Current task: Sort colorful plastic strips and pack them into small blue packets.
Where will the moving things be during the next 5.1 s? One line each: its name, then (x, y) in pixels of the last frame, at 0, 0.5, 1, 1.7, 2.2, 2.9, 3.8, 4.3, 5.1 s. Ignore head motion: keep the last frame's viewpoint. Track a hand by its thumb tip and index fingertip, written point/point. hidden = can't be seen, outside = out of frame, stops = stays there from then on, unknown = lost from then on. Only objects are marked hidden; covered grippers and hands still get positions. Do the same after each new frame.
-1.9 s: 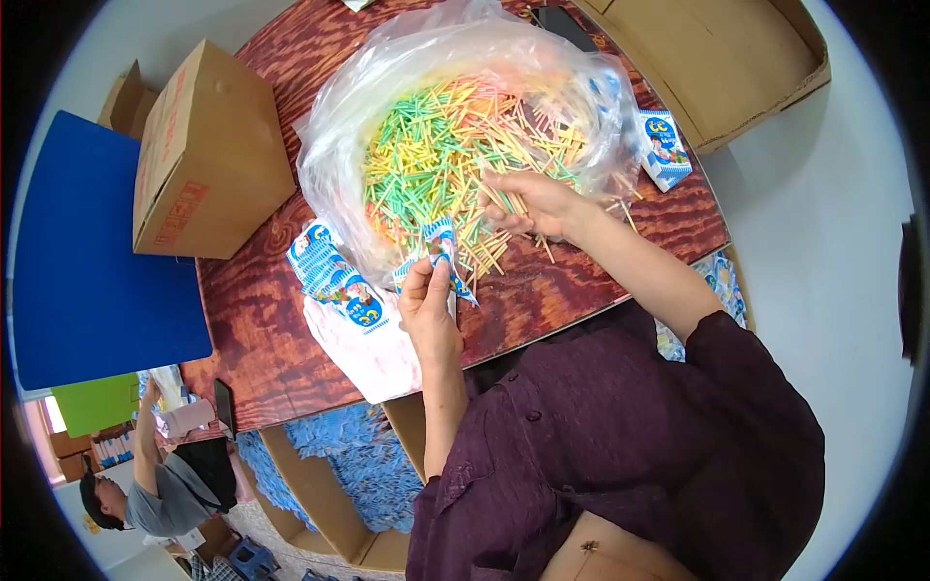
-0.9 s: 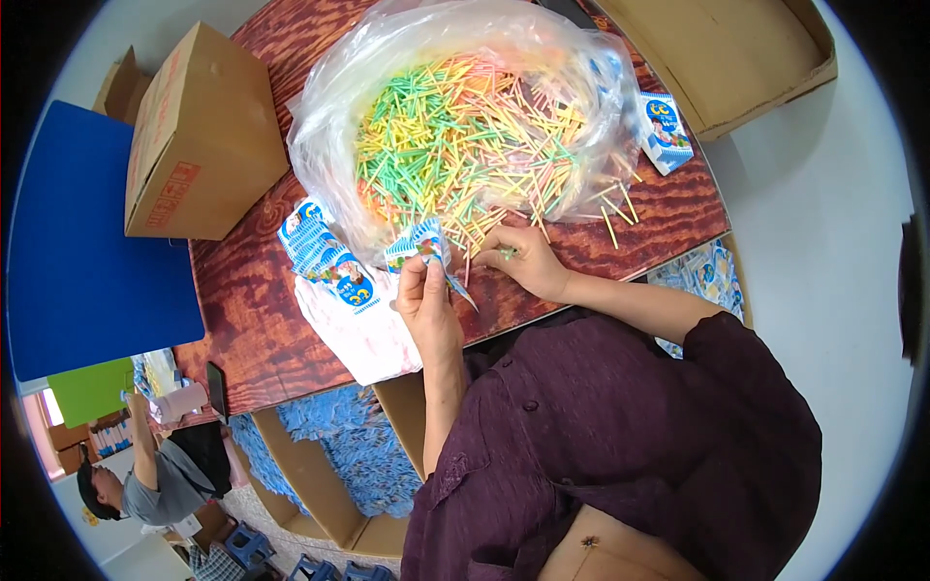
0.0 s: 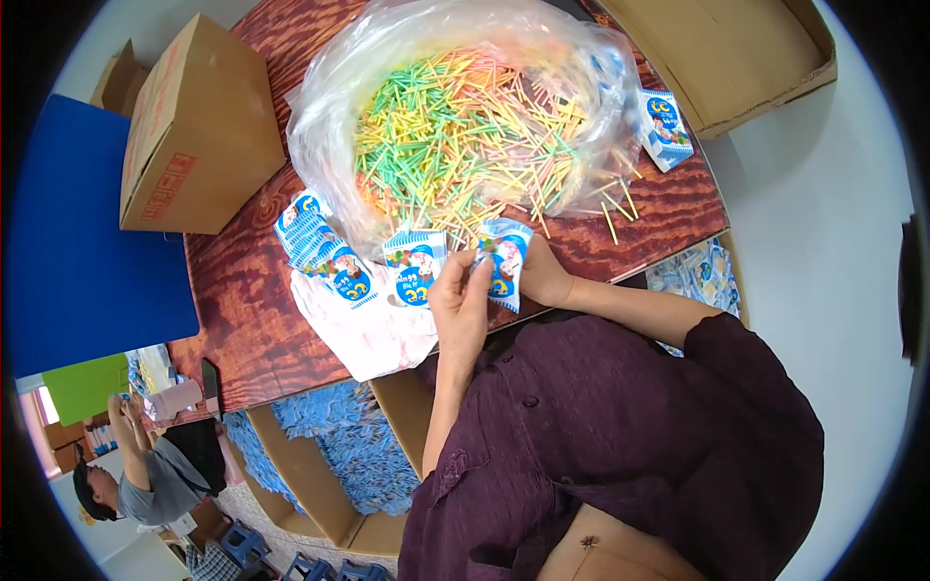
blue and white printed packet: (503, 261) (445, 281) (425, 279) (433, 279) (430, 289) (486, 287) (461, 292) (456, 297) (346, 281)
bundle of colorful plastic strips: (509, 257) (510, 262) (557, 181) (521, 231) (520, 254) (486, 229) hidden hidden hidden
left hand: (487, 266)/(488, 256) (438, 278)/(435, 270) (415, 281)/(414, 274) (420, 281)/(421, 271) (422, 285)/(419, 277) (467, 291)/(467, 285) (450, 294)/(441, 273) (450, 294)/(441, 276) (324, 267)/(327, 276)
right hand: (489, 260)/(485, 255) (482, 268)/(487, 263) (537, 181)/(544, 185) (498, 201)/(492, 211) (490, 255)/(494, 256) (475, 170)/(449, 196) (476, 295)/(428, 258) (466, 296)/(432, 270) (474, 308)/(458, 296)

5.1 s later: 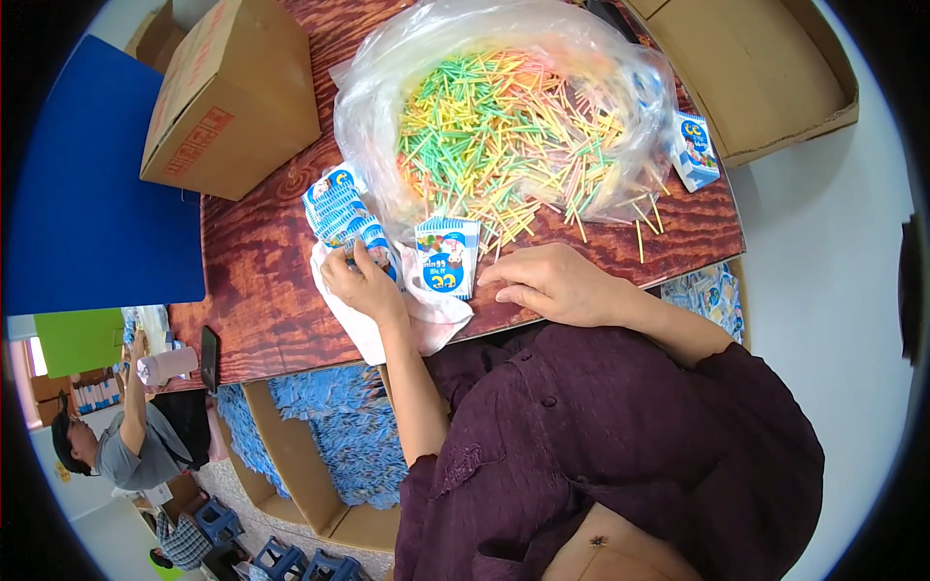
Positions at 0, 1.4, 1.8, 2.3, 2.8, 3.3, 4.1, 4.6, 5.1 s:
blue and white printed packet: (446, 259) (479, 268) (506, 269) (482, 256) (472, 255) (481, 258) (483, 258) stops
bundle of colorful plastic strips: hidden hidden hidden hidden hidden hidden (558, 99) (561, 126) (570, 120)
left hand: (351, 243)/(352, 252) (473, 279)/(467, 278) (482, 280)/(482, 284) (461, 266)/(462, 273) (454, 263)/(460, 268) (457, 264)/(464, 270) (463, 267)/(469, 269) (467, 262)/(474, 263) (467, 270)/(473, 270)
right hand: (505, 297)/(489, 283) (484, 265)/(491, 256) (500, 266)/(513, 262) (581, 188)/(558, 163) (574, 173)/(563, 158) (550, 121)/(560, 118) (554, 96)/(547, 99) (548, 102)/(535, 105) (540, 123)/(543, 128)

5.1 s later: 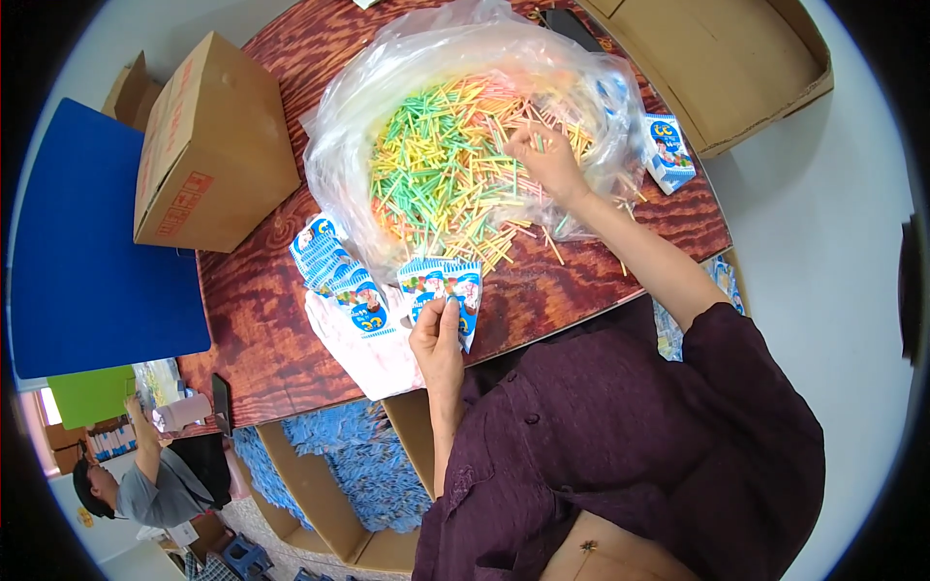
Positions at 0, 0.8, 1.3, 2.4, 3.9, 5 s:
blue and white printed packet: (462, 301) (464, 303) (467, 302) (458, 312) (495, 310) (453, 308)
bundle of colorful plastic strips: (536, 141) (539, 124) hidden (520, 266) (504, 261) hidden
left hand: (451, 304)/(457, 304) (455, 306)/(460, 306) (456, 304)/(463, 305) (448, 314)/(456, 312) (478, 313)/(479, 308) (450, 296)/(446, 288)
right hand: (506, 149)/(510, 153) (517, 130)/(513, 130) (533, 191)/(521, 184) (492, 279)/(500, 274) (494, 233)/(481, 255) (479, 229)/(452, 246)

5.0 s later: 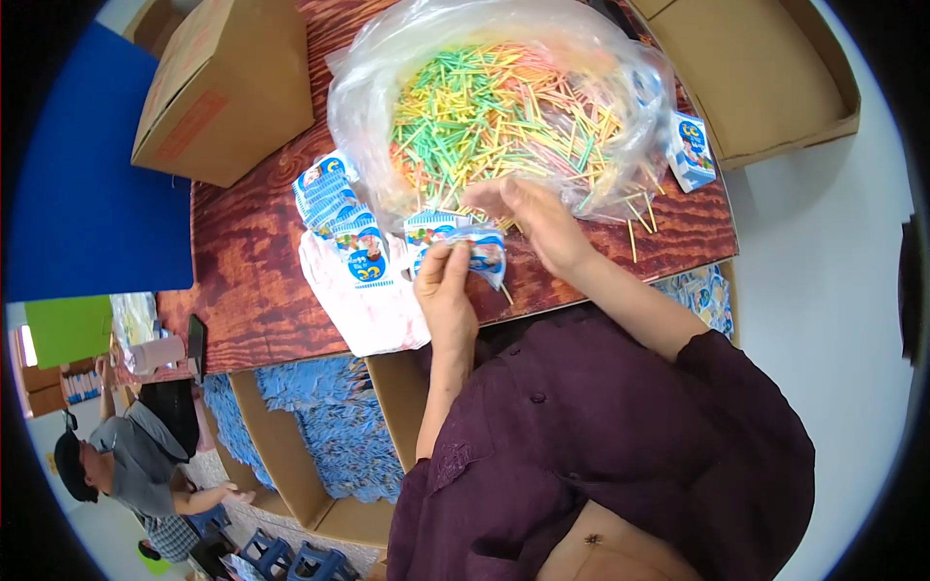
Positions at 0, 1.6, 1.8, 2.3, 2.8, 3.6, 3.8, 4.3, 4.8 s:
blue and white printed packet: (474, 256) (358, 245) (361, 239) (364, 250) stops
blue and white printed packet: (429, 232) (429, 232) (429, 232) (444, 239) (435, 243) (497, 259) (505, 265) (471, 254) (485, 255)
left hand: (461, 251)/(459, 241) (369, 249)/(337, 234) (385, 240)/(314, 229) (448, 257)/(423, 250) (422, 260)/(415, 262) (480, 264)/(474, 257) (480, 266)/(477, 265) (450, 262)/(456, 267) (462, 264)/(465, 267)
right hand: (509, 183)/(474, 198) (492, 272)/(485, 275) (506, 262)/(500, 267) (499, 284)/(498, 264) (543, 203)/(547, 193) (492, 237)/(501, 234) (491, 250)/(497, 245) (548, 119)/(545, 119) (537, 84)/(526, 71)

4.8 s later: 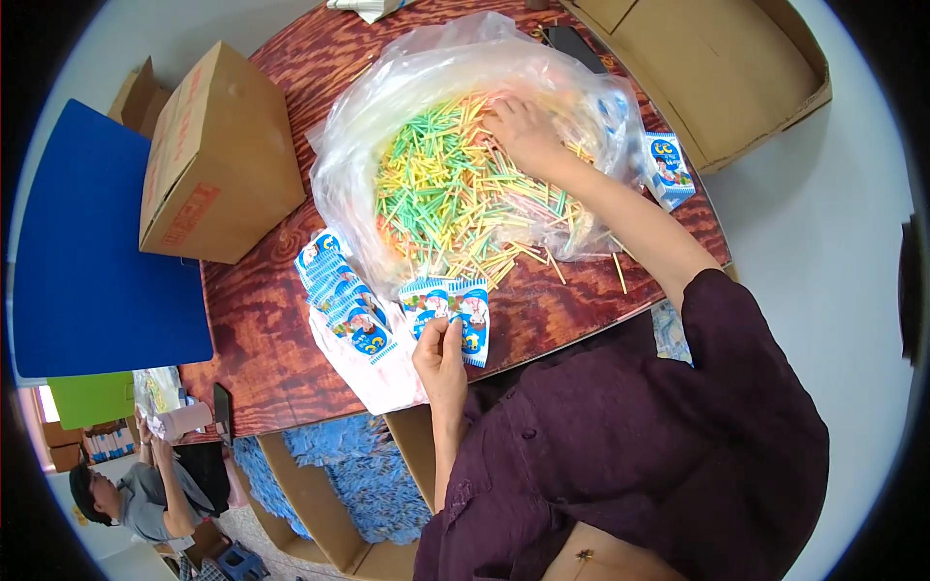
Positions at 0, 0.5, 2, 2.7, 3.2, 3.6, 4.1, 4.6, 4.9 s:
blue and white printed packet: (469, 320) (469, 319) (449, 305) (437, 324) (489, 332) (478, 345) (469, 355) (356, 329) (359, 337)
bundle of yellow and orange plastic strips: hidden hidden (498, 271) (510, 305) (494, 274) (483, 306) hidden hidden hidden
left hand: (456, 323)/(459, 326) (455, 325)/(460, 327) (438, 313)/(439, 309) (425, 331)/(429, 329) (470, 335)/(469, 333) (465, 331)/(468, 321) (461, 337)/(457, 319) (355, 320)/(349, 330) (405, 310)/(384, 315)
right hand: (502, 132)/(490, 121) (509, 120)/(506, 104) (485, 282)/(492, 290) (483, 310)/(485, 310) (483, 211)/(464, 249) (458, 321)/(435, 314) (484, 347)/(440, 325) (488, 351)/(465, 339) (496, 337)/(476, 326)

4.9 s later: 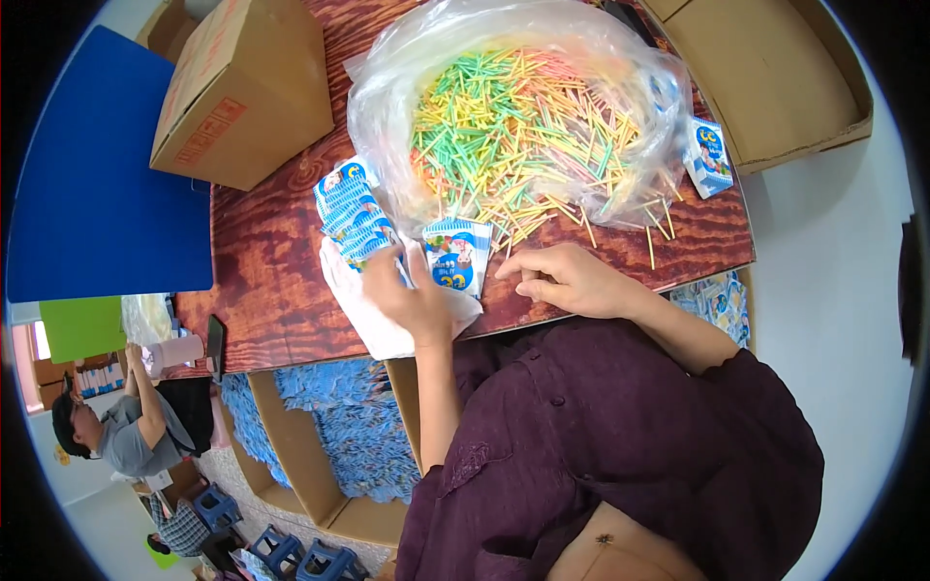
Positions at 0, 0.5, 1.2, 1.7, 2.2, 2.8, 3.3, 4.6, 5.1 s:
blue and white printed packet: (455, 257) (456, 254) (451, 258) (460, 250) (486, 278) (489, 261) (489, 255) (504, 239) (522, 231)
left hand: (426, 252)/(404, 254) (455, 252)/(447, 257) (452, 259)/(445, 268) (457, 276)/(450, 270) (472, 274)/(469, 278) (466, 271)/(466, 268) (469, 263)/(470, 262) (477, 249)/(476, 241) (500, 236)/(497, 228)
right hand: (523, 290)/(502, 276) (520, 286)/(499, 277) (483, 252)/(477, 251) (468, 229)/(482, 227) (488, 255)/(497, 249) (566, 102)/(572, 96) (547, 101)/(556, 97) (505, 236)/(513, 244) (514, 253)/(522, 263)

